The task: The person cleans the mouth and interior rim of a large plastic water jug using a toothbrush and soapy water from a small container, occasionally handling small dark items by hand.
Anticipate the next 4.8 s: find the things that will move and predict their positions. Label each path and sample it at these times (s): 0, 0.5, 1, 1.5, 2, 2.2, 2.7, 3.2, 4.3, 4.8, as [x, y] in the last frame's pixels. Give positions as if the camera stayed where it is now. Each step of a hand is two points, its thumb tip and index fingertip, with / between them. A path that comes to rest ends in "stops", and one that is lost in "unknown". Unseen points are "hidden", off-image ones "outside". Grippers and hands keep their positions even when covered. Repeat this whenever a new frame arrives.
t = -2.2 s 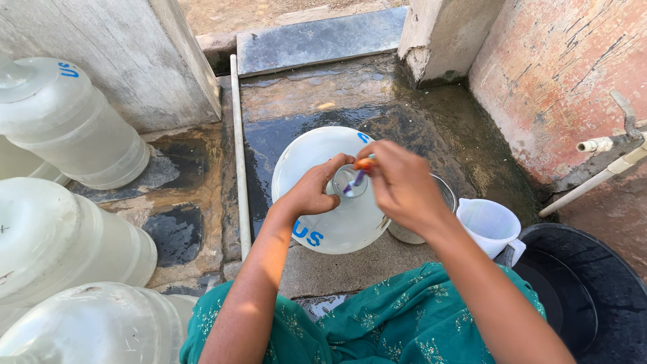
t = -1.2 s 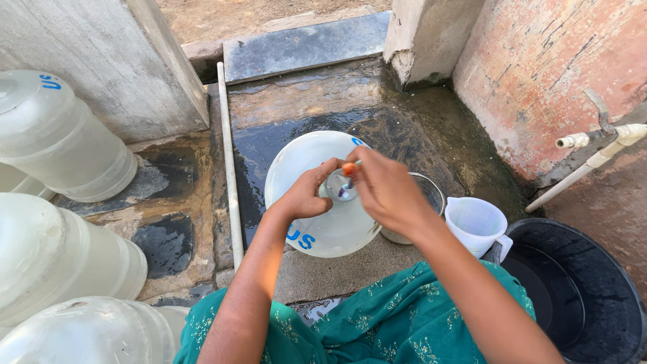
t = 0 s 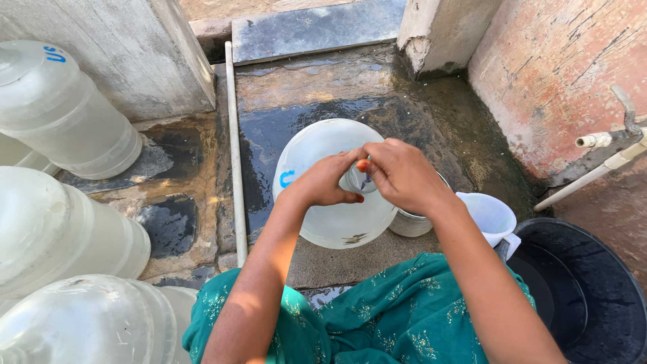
purple and teal toothbrush: [365, 176] [368, 165] [371, 170] [367, 174] [364, 175] [384, 169] [387, 170] [385, 168] [383, 175] [367, 168]
left hand: [359, 202]/[364, 159] [346, 195]/[370, 154] [341, 195]/[364, 161] [339, 195]/[364, 162] [355, 195]/[358, 151] [365, 189]/[352, 149] [359, 196]/[365, 153] [344, 192]/[364, 155] [340, 193]/[359, 161] [359, 186]/[351, 145]
right hand: [364, 163]/[366, 161] [379, 142]/[373, 143] [379, 152]/[378, 153] [372, 161]/[371, 160] [367, 161]/[367, 157] [398, 155]/[395, 155] [396, 156]/[396, 156] [395, 155]/[393, 156] [389, 167]/[388, 165] [368, 162]/[368, 161]

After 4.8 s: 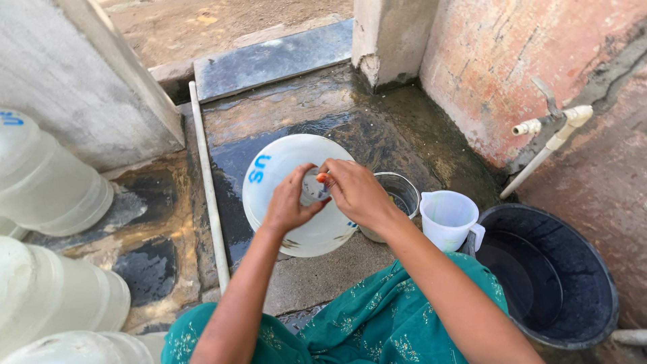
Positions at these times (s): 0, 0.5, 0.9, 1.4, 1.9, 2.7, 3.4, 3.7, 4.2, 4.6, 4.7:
purple and teal toothbrush: [325, 183] [327, 186] [320, 193] [320, 194] [317, 196] [325, 199] [320, 198] [327, 188] [320, 191] [312, 191] [311, 187]
left hand: [326, 200]/[312, 163] [315, 216]/[322, 174] [307, 212]/[323, 169] [306, 212]/[323, 179] [305, 214]/[324, 179] [306, 215]/[326, 185] [309, 220]/[330, 181] [329, 216]/[314, 171] [320, 217]/[321, 175] stops
right hand: [325, 178]/[326, 176] [325, 170]/[328, 174] [319, 180]/[325, 182] [322, 183]/[322, 182] [318, 185]/[320, 180] [333, 198]/[334, 192] [323, 191]/[324, 186] [337, 174]/[333, 173] [323, 185]/[319, 181] [313, 180]/[309, 178] [313, 175]/[309, 176]

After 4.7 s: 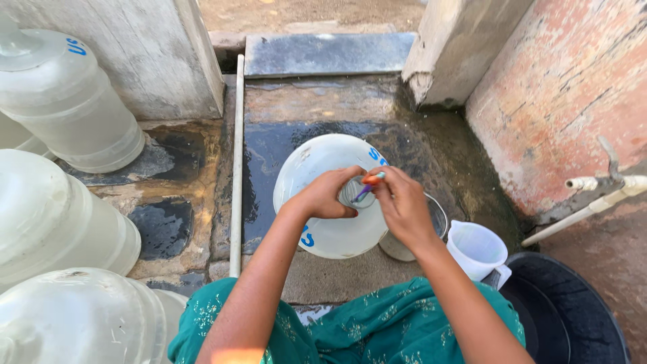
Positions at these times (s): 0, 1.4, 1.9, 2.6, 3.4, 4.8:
large translucent water jug marked US: [334, 195] [330, 198] [332, 202] [329, 208] [339, 198] [340, 201]
purple and teal toothbrush: [367, 188] [371, 182] [365, 188] [364, 205] [371, 179] [368, 189]
right hand: [373, 177]/[366, 176] [386, 170]/[377, 169] [377, 182]/[371, 175] [373, 194]/[371, 191] [379, 169]/[372, 167] [376, 180]/[370, 171]

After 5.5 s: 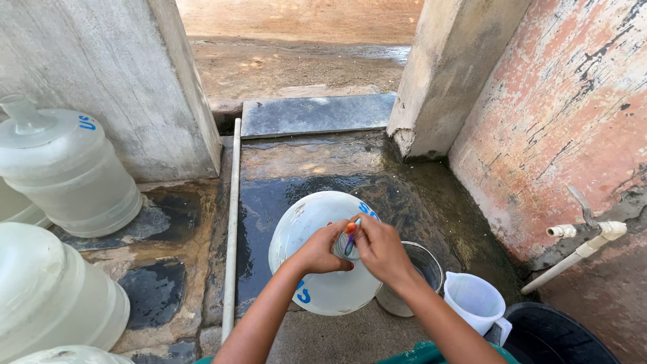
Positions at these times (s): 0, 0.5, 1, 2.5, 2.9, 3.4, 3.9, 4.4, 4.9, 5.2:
large translucent water jug marked US: [328, 253] [327, 252] [322, 245] [316, 251] [318, 250] [317, 249] [316, 250] [314, 252] [321, 248] [321, 248]
left hand: [351, 269]/[356, 229] [348, 264]/[350, 228] [348, 255]/[336, 213] [349, 264]/[352, 234] [350, 265]/[351, 236] [348, 264]/[349, 235] [348, 262]/[349, 225] [343, 262]/[342, 224] [352, 261]/[346, 226] [347, 259]/[344, 224]
right hand: [353, 224]/[351, 226] [350, 227]/[345, 225] [343, 228]/[341, 225] [348, 234]/[346, 230] [366, 237]/[361, 233] [363, 248]/[359, 240] [369, 240]/[359, 236] [378, 229]/[372, 229] [374, 232]/[368, 230] [344, 236]/[340, 231]

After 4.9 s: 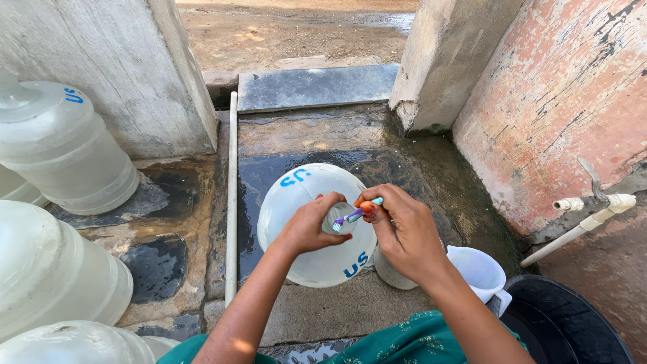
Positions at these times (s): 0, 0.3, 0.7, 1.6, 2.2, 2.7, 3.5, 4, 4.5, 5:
purple and teal toothbrush: [357, 213] [339, 215] [344, 218] [343, 215] [343, 215] [345, 216] [342, 220] [346, 220] [353, 220] [356, 220]
right hand: [371, 207]/[365, 204] [340, 212]/[336, 206] [352, 221]/[344, 214] [343, 204]/[343, 207] [346, 204]/[345, 205] [349, 207]/[347, 205] [342, 213]/[344, 211] [347, 214]/[348, 212] [365, 213]/[363, 210] [368, 214]/[366, 214]

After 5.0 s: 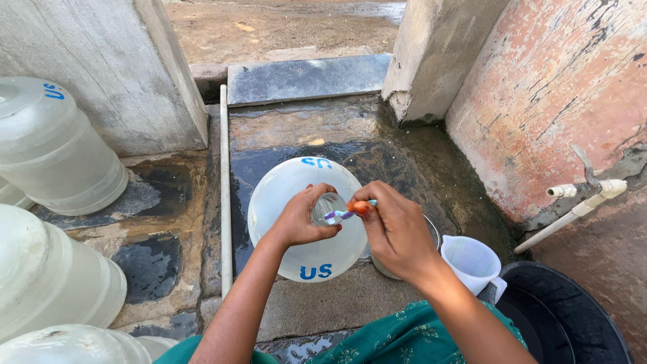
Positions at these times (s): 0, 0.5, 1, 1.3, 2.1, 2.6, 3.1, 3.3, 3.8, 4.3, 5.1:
left hand: [338, 230]/[334, 198] [339, 229]/[332, 190] [334, 240]/[335, 198] [335, 240]/[337, 201] [345, 240]/[343, 199] [336, 239]/[343, 202] [333, 243]/[345, 198] [337, 245]/[339, 200] [327, 241]/[331, 200] stops
right hand: [361, 206]/[359, 205] [365, 189]/[359, 191] [347, 200]/[343, 199] [353, 208]/[346, 204] [351, 196]/[348, 197] [336, 206]/[340, 203] [339, 205]/[341, 205] [360, 201]/[353, 199] [341, 207]/[341, 208] [371, 212]/[362, 206] [335, 206]/[338, 209]

